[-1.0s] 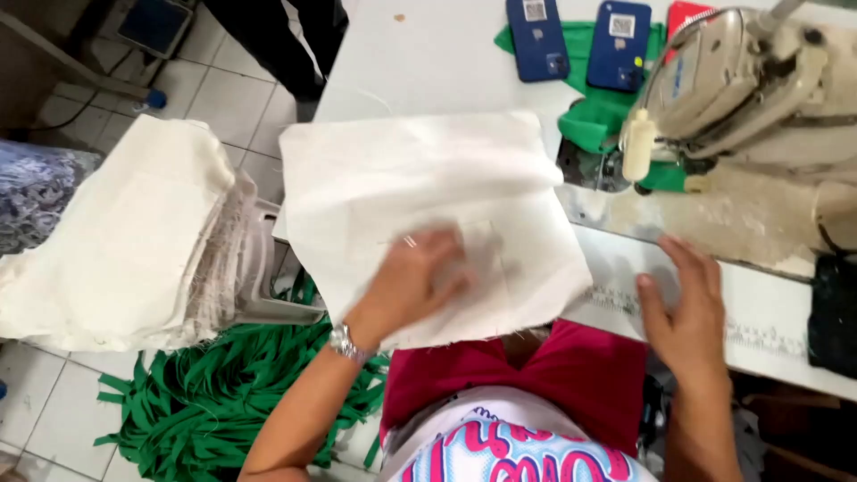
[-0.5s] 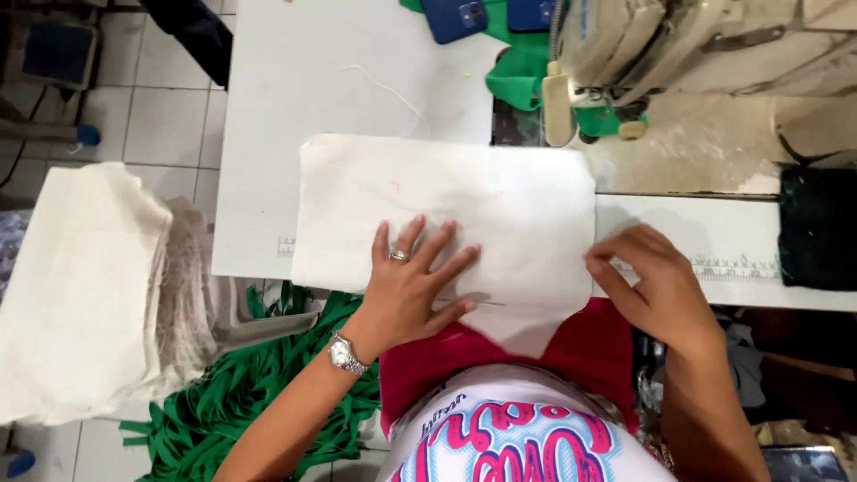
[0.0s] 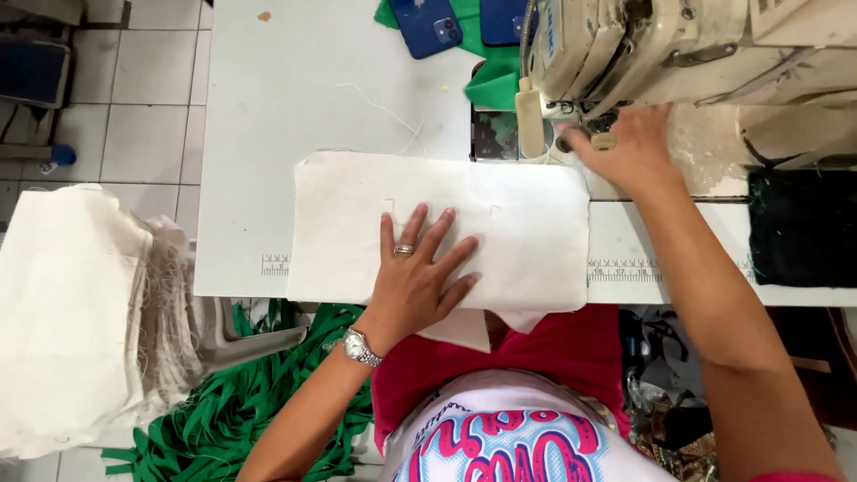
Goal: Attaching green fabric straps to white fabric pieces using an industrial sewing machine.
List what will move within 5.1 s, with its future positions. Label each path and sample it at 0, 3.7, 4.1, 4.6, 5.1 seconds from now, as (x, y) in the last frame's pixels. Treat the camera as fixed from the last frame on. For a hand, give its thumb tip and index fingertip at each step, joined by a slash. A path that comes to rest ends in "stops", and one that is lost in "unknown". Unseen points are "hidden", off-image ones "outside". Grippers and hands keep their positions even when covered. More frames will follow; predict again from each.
white fabric piece: (439, 234) (146, 284) stops
long green fabric strip: (495, 78) (509, 359) (504, 348) (387, 264) (462, 280)
left hand: (471, 279)/(477, 241) (246, 416)/(227, 428) (508, 406)/(477, 319) (339, 280)/(373, 224) (259, 279)/(300, 231)

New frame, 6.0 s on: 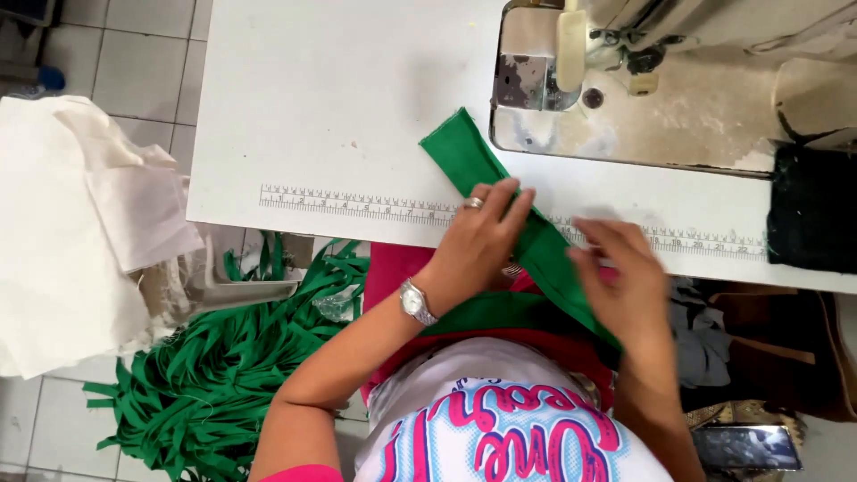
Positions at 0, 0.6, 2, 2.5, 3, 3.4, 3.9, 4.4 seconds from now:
long green fabric strip: (538, 248) (506, 217) (503, 196) (501, 194) (496, 209) (496, 209) (500, 210) (532, 200)
left hand: (523, 216)/(532, 190) (501, 198)/(507, 148) (483, 158)/(485, 154) (480, 149)/(484, 146) (499, 171)/(492, 150) (501, 169)/(498, 136) (520, 164)/(519, 127) (554, 131)/(545, 95)
right hand: (585, 247)/(583, 221) (496, 230)/(505, 191) (528, 223)/(514, 203) (527, 218)/(516, 199) (496, 235)/(500, 212) (500, 221)/(502, 207) (510, 219)/(509, 201) (542, 179)/(543, 168)

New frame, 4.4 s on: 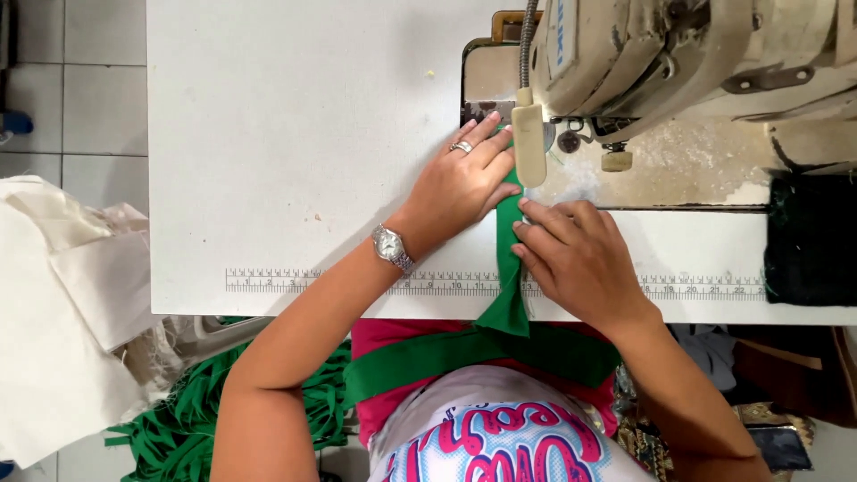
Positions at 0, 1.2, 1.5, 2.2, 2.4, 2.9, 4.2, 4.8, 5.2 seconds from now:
long green fabric strip: (510, 268) (511, 266) (514, 266) (522, 265) (523, 271) (510, 298) (523, 276) (522, 276) (525, 261)
left hand: (527, 193)/(515, 151) (527, 187)/(512, 151) (526, 189)/(512, 151) (517, 151)/(511, 110) (520, 162)/(504, 139) (517, 298)/(506, 279) (517, 357)/(529, 329) (501, 355)/(509, 339) (515, 350)/(531, 325)
right hand: (518, 248)/(519, 232) (520, 240)/(525, 230) (522, 239)/(526, 228) (525, 191)/(537, 191) (532, 195)/(530, 183) (550, 211)/(549, 172) (531, 325)/(528, 322) stops

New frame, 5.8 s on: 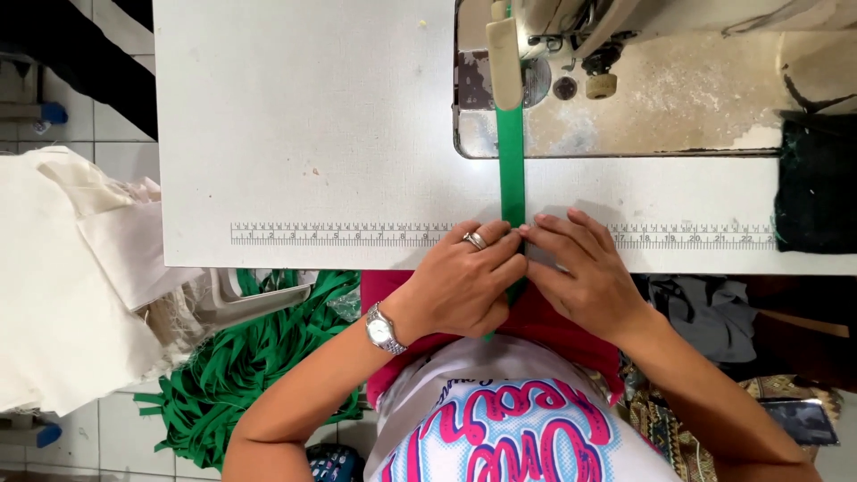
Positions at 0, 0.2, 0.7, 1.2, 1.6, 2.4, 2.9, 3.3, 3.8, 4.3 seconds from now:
long green fabric strip: (513, 208) (511, 198) (508, 217) (501, 212) (502, 206) (494, 246) (509, 235) (512, 208) stops
left hand: (499, 293)/(518, 265) (503, 255)/(517, 233) (505, 187)/(524, 159) (509, 149)/(520, 128) (509, 109)/(514, 109) (503, 291)/(484, 266) (507, 296)/(500, 291) (516, 293)/(526, 266) (504, 279)/(514, 259) (507, 166)/(529, 138)
right hand: (522, 267)/(517, 261) (522, 265)/(516, 260) (515, 255)/(515, 253) (517, 213)/(515, 208) (518, 164)/(515, 159) (524, 234)/(517, 215) (516, 279)/(507, 271) (521, 282)/(517, 278) (523, 280)/(524, 279) (513, 266)/(508, 260)

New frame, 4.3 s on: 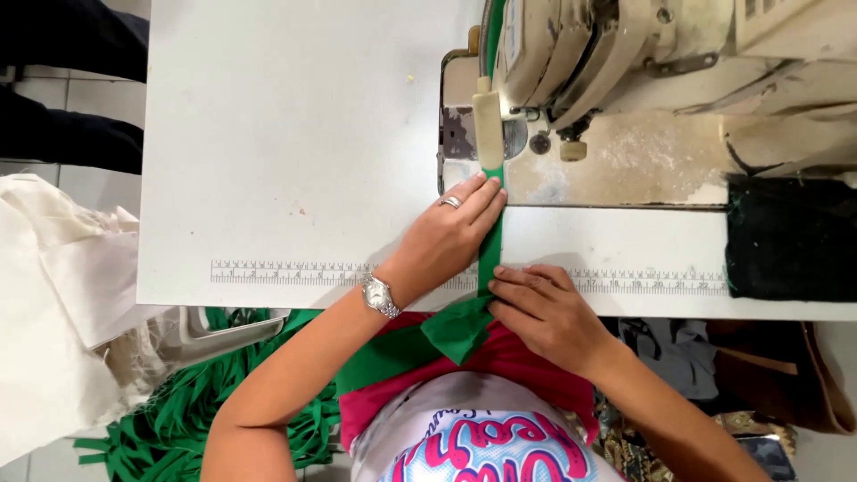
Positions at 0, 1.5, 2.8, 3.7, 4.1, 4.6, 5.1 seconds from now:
long green fabric strip: (489, 261) (490, 260) (489, 244) (492, 239) (490, 259) (494, 249) (483, 235)
left hand: (486, 216)/(507, 192) (497, 229)/(462, 222) (496, 319)/(502, 300) (490, 300)/(497, 279) (488, 223)/(506, 203) (495, 187)/(503, 176) (486, 187)/(472, 184)
right hand: (493, 312)/(488, 306) (495, 199)/(492, 194) (497, 313)/(495, 306) (502, 308)/(500, 305) (503, 287)/(498, 283) (502, 235)/(499, 231) (495, 197)/(499, 193)

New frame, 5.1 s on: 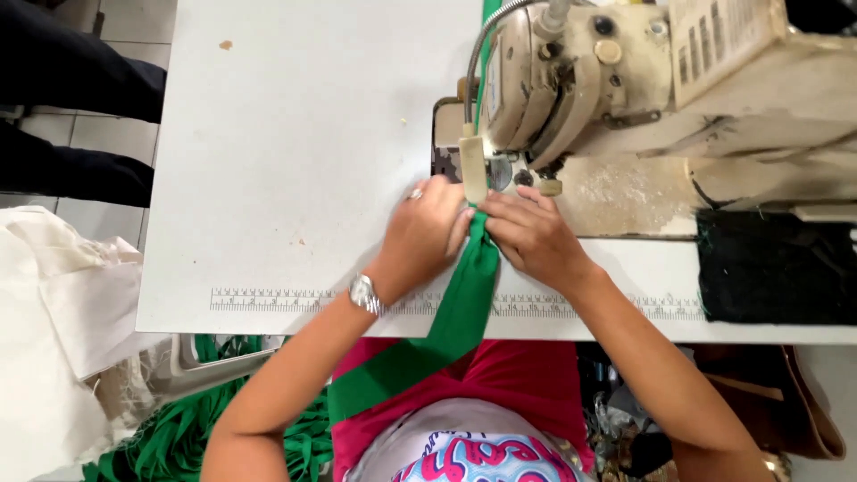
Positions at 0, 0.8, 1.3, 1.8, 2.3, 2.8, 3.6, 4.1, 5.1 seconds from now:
long green fabric strip: (473, 268) (468, 325) (482, 291) (478, 284) (476, 299) (474, 281) (481, 265) (473, 290) (480, 275)
left hand: (475, 224)/(462, 221) (476, 373)/(456, 348) (484, 374)/(483, 361) (477, 365)/(484, 344) (478, 273)/(489, 252) (475, 244)/(488, 224) (470, 204)/(470, 196) (483, 342)/(464, 312) (486, 353)/(491, 334)
right hand: (484, 232)/(487, 229) (482, 343)/(474, 340) (486, 353)/(485, 347) (488, 346)/(484, 341) (485, 344)/(479, 339) (488, 296)/(479, 290) (483, 222)/(478, 220) (501, 261)/(504, 231) (489, 349)/(481, 339)

